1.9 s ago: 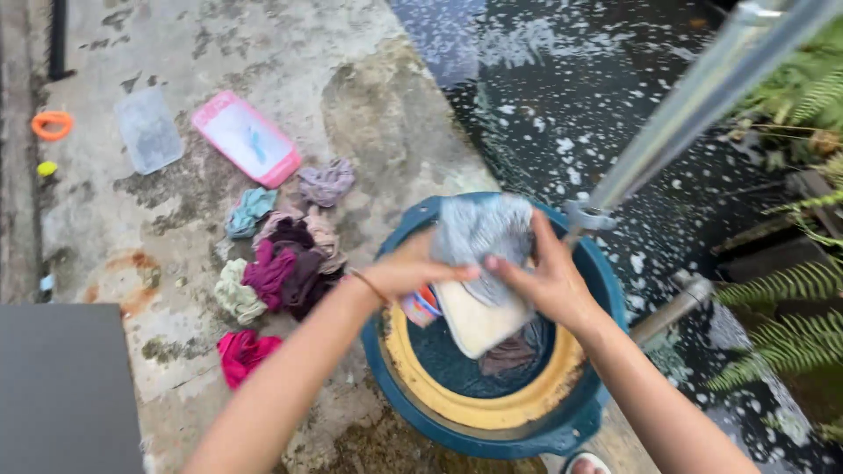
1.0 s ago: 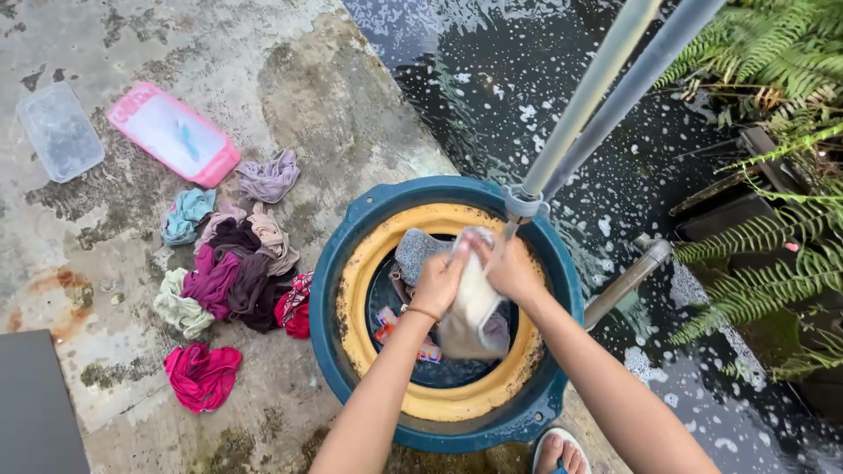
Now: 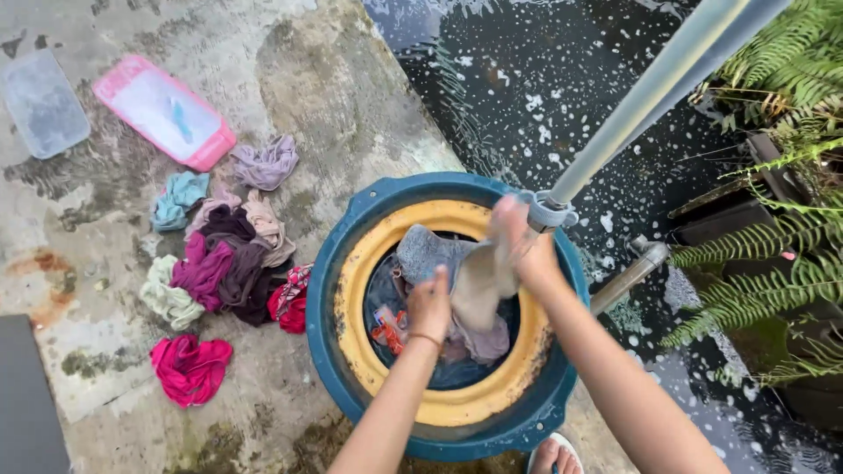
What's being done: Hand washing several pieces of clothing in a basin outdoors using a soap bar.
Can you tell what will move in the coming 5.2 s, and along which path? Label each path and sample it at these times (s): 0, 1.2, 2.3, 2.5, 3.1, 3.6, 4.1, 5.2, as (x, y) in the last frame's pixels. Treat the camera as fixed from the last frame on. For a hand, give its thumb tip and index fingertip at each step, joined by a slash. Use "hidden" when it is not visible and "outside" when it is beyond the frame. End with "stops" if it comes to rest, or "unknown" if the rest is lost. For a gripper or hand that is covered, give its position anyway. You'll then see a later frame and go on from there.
cream and grey cloth: (482, 279) (485, 277) (429, 260) (398, 272) stops
bunch of purple, brown and beige clothes: (233, 258) (233, 258) (233, 258) (230, 237) (200, 241) (293, 196) (452, 245) (428, 295)
left hand: (447, 264)/(453, 279) (469, 278)/(490, 288) (322, 220)/(289, 189) (267, 257)/(204, 215) (207, 265)/(180, 239) (306, 206)/(287, 137) (425, 234)/(468, 229) (400, 243)/(386, 228)
right hand: (500, 214)/(492, 230) (513, 194)/(497, 206) (465, 264)/(469, 229) (448, 297)/(447, 254) (436, 283)/(436, 243) (472, 239)/(417, 215) (441, 272)/(448, 243) (448, 284)/(443, 246)

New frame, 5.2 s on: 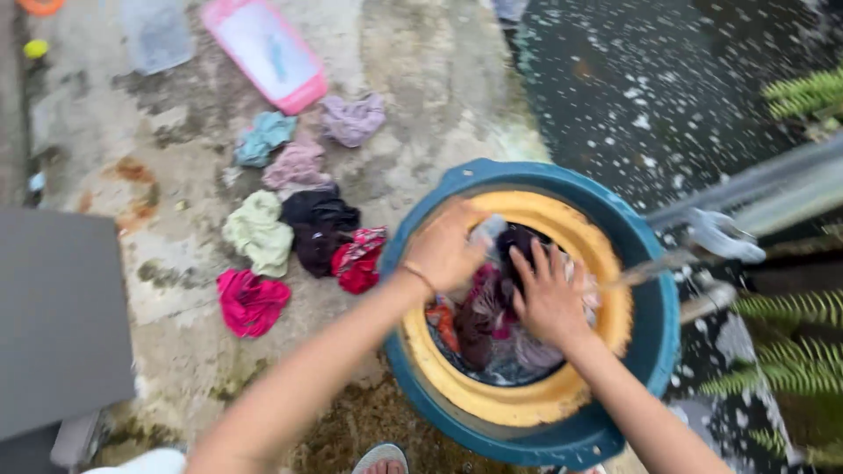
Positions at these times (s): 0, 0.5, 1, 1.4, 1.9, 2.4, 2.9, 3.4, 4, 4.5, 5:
bunch of purple, brown and beige clothes: (501, 300) (480, 311) stops
bunch of black and pale pink clothes: (314, 208) (314, 208) (302, 200) (460, 210) (601, 244) (544, 281) (530, 284) (515, 256) (519, 248) (544, 215) hidden
pale green garment: (258, 232) (258, 232) (258, 232) (258, 232) (258, 232) (258, 232) (278, 224) (315, 153) (408, 116) (573, 272) (612, 309)
light blue garment: (265, 137) (265, 137) (265, 137) (265, 137) (265, 137) (265, 137) (265, 137) (312, 126) hidden hidden (521, 282)
lavender garment: (352, 118) (352, 118) (352, 118) (352, 118) (352, 118) (352, 118) (352, 118) (352, 118) (427, 85) (588, 228) (566, 254)
red patterned garment: (358, 259) (358, 259) (358, 259) (358, 259) (358, 259) (358, 259) (358, 259) (358, 259) (358, 259) (358, 259) (389, 254)
left hand: (486, 239)/(473, 219) (339, 243)/(297, 169) (327, 206)/(306, 180) (475, 223)/(460, 139) (559, 225)/(550, 224) (525, 269)/(519, 262) (293, 240)/(262, 216) (319, 160)/(302, 132) (394, 116)/(396, 94) (578, 258)/(577, 224) (395, 248)/(385, 210)
right hand: (518, 292)/(523, 252) (498, 319)/(501, 259) (497, 311)/(501, 255) (545, 239)/(512, 231) (576, 247)/(584, 236) (555, 273)/(563, 252) (534, 297)/(539, 262) (527, 282)/(526, 250) (527, 267)/(525, 239) (606, 235)/(595, 220) (514, 319)/(541, 250)

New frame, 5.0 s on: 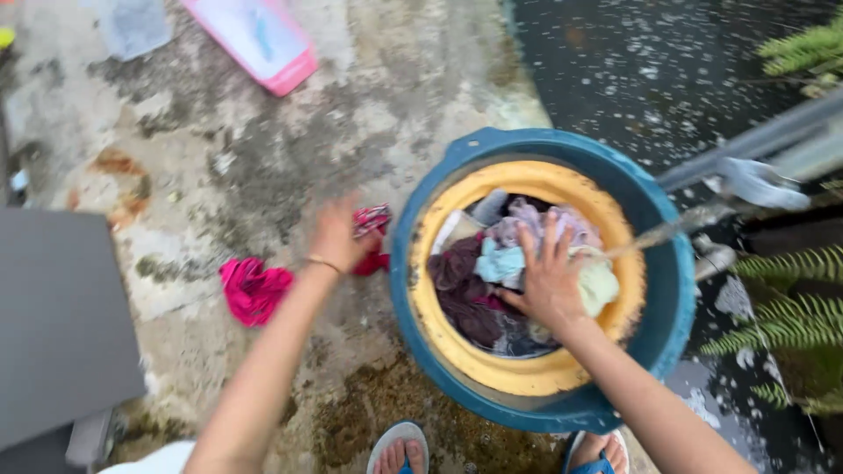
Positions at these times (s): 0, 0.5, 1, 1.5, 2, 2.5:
pale green garment: (593, 280) (573, 312) stops
lavender garment: (547, 229) (529, 219) stops
red patterned garment: (370, 240) (275, 273) (422, 225) (579, 224) (574, 244) (522, 269)
hot pink garment: (254, 290) (246, 277) (398, 251) (573, 221) (572, 230) (521, 240)
left hand: (376, 233)/(363, 195) (260, 278)/(254, 271) (386, 229)/(398, 205) (555, 212)/(566, 222) (568, 246)/(561, 227) (498, 228)/(492, 232)
right hand: (499, 297)/(522, 226) (494, 291)/(514, 219) (543, 235)/(526, 215) (586, 214)/(582, 221) (586, 259)/(572, 240) (540, 250)/(530, 246)

